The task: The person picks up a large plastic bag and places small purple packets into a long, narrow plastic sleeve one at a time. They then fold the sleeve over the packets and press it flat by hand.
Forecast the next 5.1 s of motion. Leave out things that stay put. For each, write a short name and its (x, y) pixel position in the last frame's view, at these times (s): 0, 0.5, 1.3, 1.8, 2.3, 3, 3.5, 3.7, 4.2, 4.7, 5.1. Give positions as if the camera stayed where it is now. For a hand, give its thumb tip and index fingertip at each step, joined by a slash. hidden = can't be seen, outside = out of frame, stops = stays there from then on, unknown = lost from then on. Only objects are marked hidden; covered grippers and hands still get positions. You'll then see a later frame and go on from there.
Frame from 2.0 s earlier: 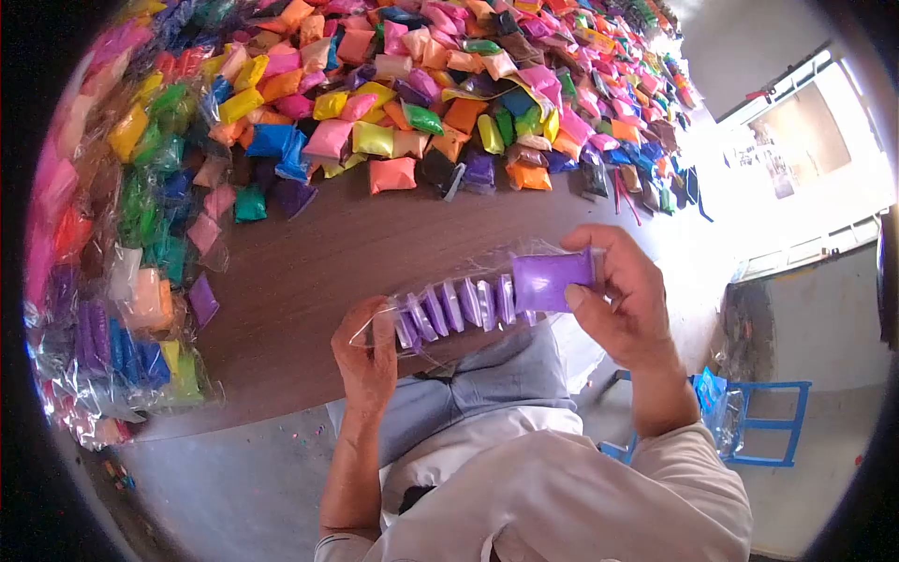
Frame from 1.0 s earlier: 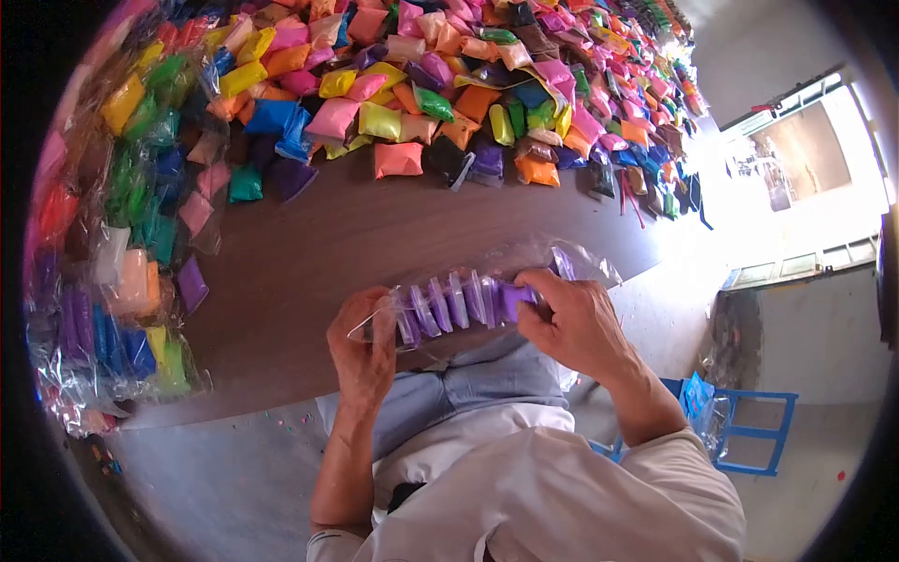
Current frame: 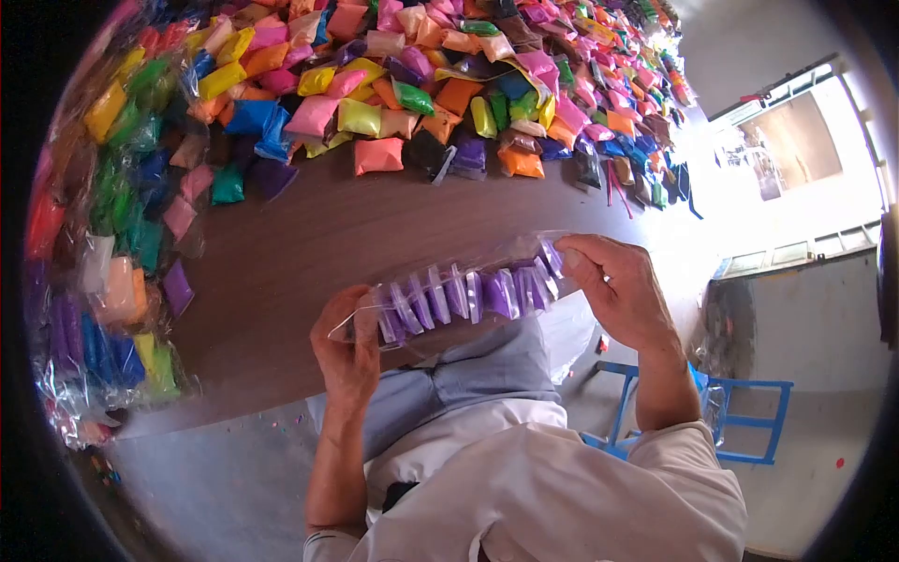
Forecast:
clear plastic sleeve of purple packets: (457, 291) (461, 291) (463, 293) (452, 295) (446, 300) (404, 331) (490, 289) (548, 283) (466, 297) (457, 292) (450, 292)
small purple packet: (177, 288) (177, 288) (177, 288) (177, 288) (177, 288) (177, 288) (243, 326) (297, 351) (559, 419) (494, 315) (490, 302)
left hand: (372, 300)/(376, 300) (372, 298)/(376, 302) (372, 299)/(374, 299) (369, 299)/(371, 302) (370, 302)/(376, 302) (372, 310)/(368, 295) (407, 324)/(381, 292) (374, 313)/(364, 289) (371, 302)/(371, 293) stops
right hand: (571, 264)/(562, 242) (546, 317)/(537, 249) (542, 336)/(531, 266) (481, 326)/(465, 261) (482, 356)/(467, 283) (199, 322)/(191, 298) (180, 323)/(178, 309) (202, 324)/(195, 308) (608, 413)/(564, 376) (522, 324)/(510, 298) (489, 324)/(500, 276)

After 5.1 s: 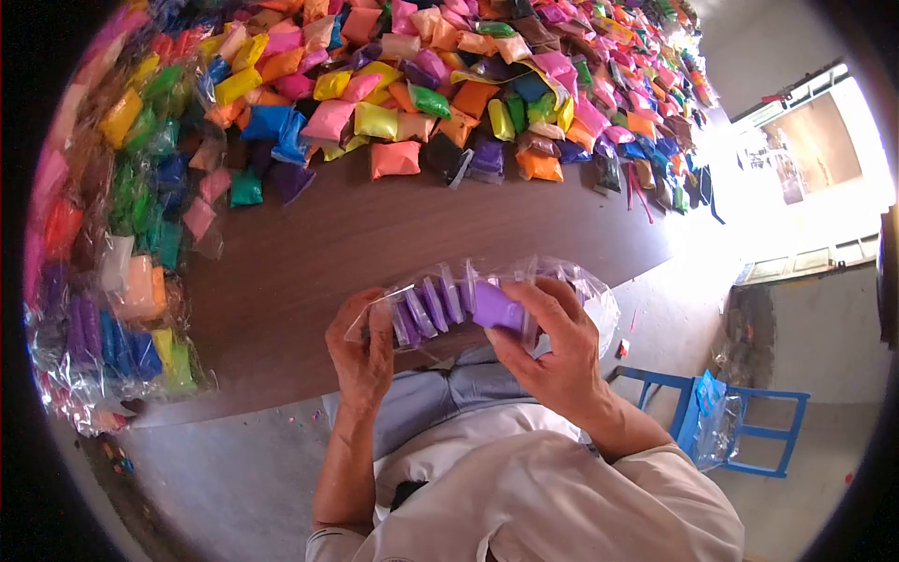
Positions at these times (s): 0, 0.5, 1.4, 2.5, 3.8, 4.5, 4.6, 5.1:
clear plastic sleeve of purple packets: (464, 296) (467, 296) (457, 293) (463, 302) (453, 325) (481, 304) (478, 308) (476, 310)
small purple packet: (500, 309) (506, 303) (484, 292) (495, 306) hidden hidden hidden hidden
right hand: (499, 331)/(511, 284) (499, 309)/(498, 277) (482, 297)/(480, 254) (484, 336)/(465, 275) (466, 360)/(427, 293) (522, 343)/(495, 270) (525, 349)/(495, 280) (501, 343)/(467, 271)

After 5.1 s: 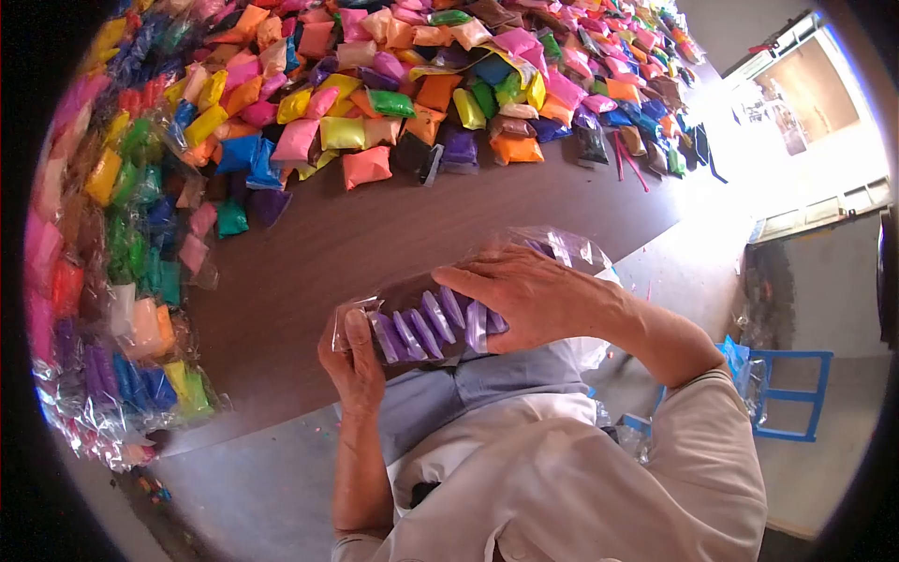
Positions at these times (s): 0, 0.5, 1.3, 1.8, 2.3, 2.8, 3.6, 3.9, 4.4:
clear plastic sleeve of purple packets: (457, 309) (449, 312) (460, 308) (464, 310) (474, 305) stops
right hand: (487, 340)/(440, 272) (479, 338)/(445, 285) (521, 338)/(470, 256) (530, 336)/(495, 268) (581, 320)/(571, 261) (568, 310)/(536, 243) (577, 303)/(544, 253) (574, 295)/(549, 227) (581, 284)/(551, 242)

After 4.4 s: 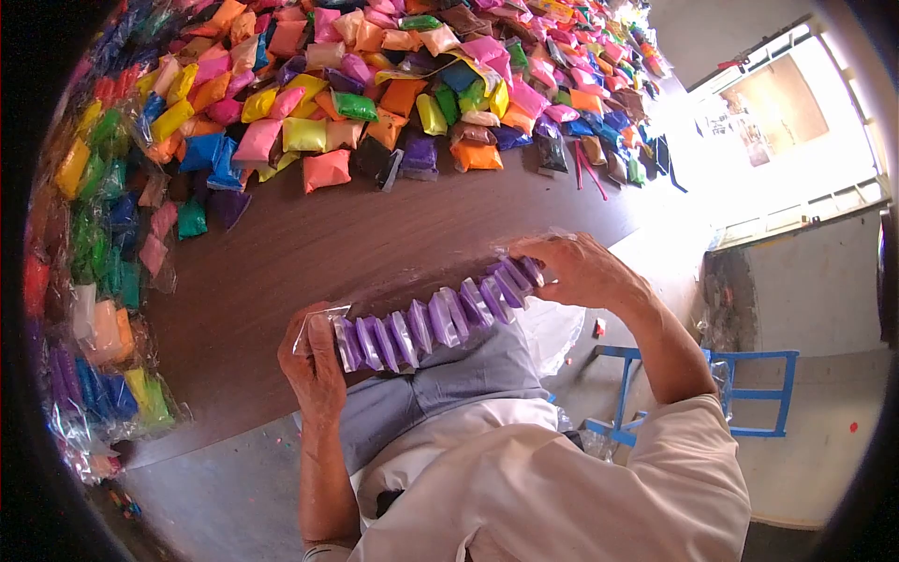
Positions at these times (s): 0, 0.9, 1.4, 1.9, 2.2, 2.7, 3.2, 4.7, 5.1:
clear plastic sleeve of purple packets: (435, 309) (438, 315) (432, 313) (431, 317) (423, 319) (405, 302) (397, 281) (383, 276) (401, 271)
left hand: (317, 318)/(334, 313) (318, 316)/(334, 312) (324, 315)/(336, 311) (322, 316)/(335, 314) (308, 316)/(331, 323) (297, 289)/(304, 323) (282, 272)/(297, 288) (371, 309)/(342, 296) (411, 280)/(388, 268)
right hand: (539, 290)/(508, 248) (518, 343)/(484, 260) (518, 319)/(487, 269) (511, 330)/(478, 274) (482, 342)/(441, 282) (451, 316)/(424, 281) (425, 257)/(407, 226) (439, 273)/(440, 264) (441, 275)/(441, 263)

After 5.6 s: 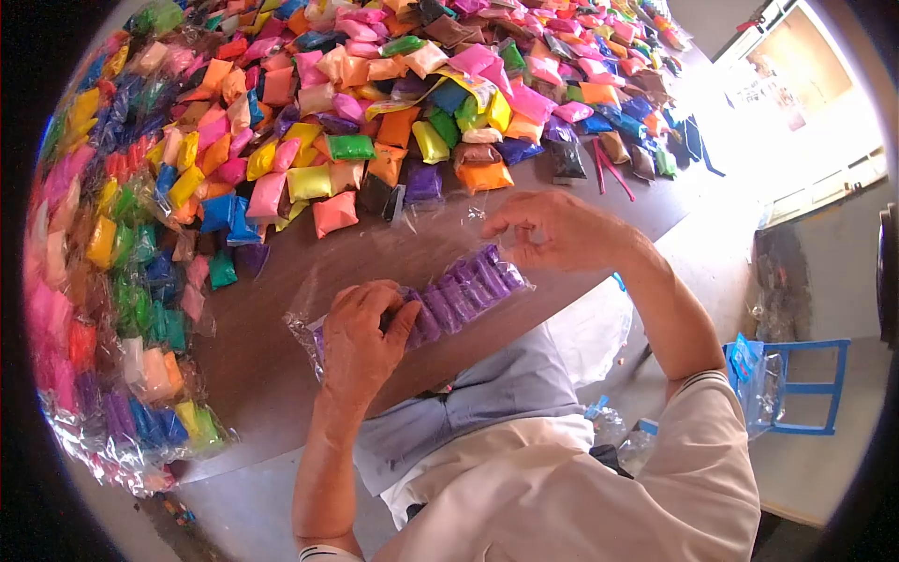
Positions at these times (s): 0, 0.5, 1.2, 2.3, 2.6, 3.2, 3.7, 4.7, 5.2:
clear plastic sleeve of purple packets: (426, 298) (424, 300) (423, 300) (411, 314) (399, 321) (379, 331) (380, 337) (407, 300) (417, 293)
left hand: (414, 309)/(397, 298) (414, 309)/(396, 307) (417, 311)/(397, 309) (421, 309)/(397, 311) (318, 293)/(323, 288) (268, 321)/(271, 320) (310, 313)/(306, 309) (281, 274)/(290, 279) (350, 255)/(328, 259)
right hand: (513, 254)/(493, 236) (503, 259)/(506, 245) (501, 283)/(484, 245) (445, 333)/(416, 291) (430, 337)/(392, 278) (383, 353)/(348, 293) (364, 343)/(343, 292) (420, 377)/(397, 337) (427, 375)/(405, 337)

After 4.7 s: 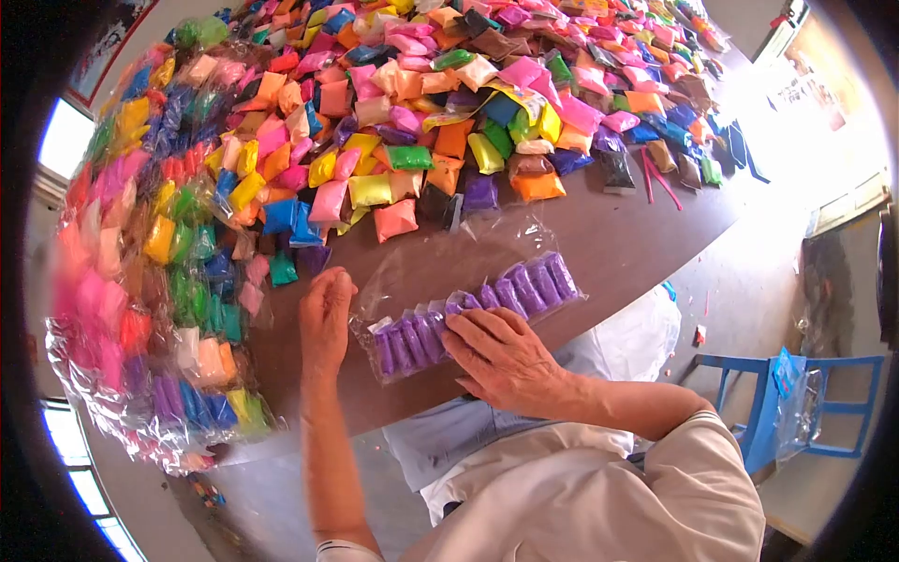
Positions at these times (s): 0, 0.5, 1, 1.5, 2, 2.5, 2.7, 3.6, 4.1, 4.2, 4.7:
left hand: (343, 275)/(351, 280) (410, 259)/(388, 262) (363, 286)/(348, 289) (359, 262)/(342, 266) (411, 253)/(394, 255) (399, 256)/(390, 256) (389, 264)/(379, 267) (393, 262)/(383, 265) (394, 303)/(386, 297) (396, 312)/(391, 302) (409, 349)/(402, 338)
right hand: (471, 376)/(452, 337) (478, 374)/(460, 337) (476, 374)/(457, 337) (476, 380)/(456, 337) (474, 379)/(458, 337) (476, 378)/(460, 337) (474, 380)/(457, 339) (479, 380)/(459, 338) (474, 385)/(453, 339) (472, 384)/(452, 337) (458, 361)/(450, 308)

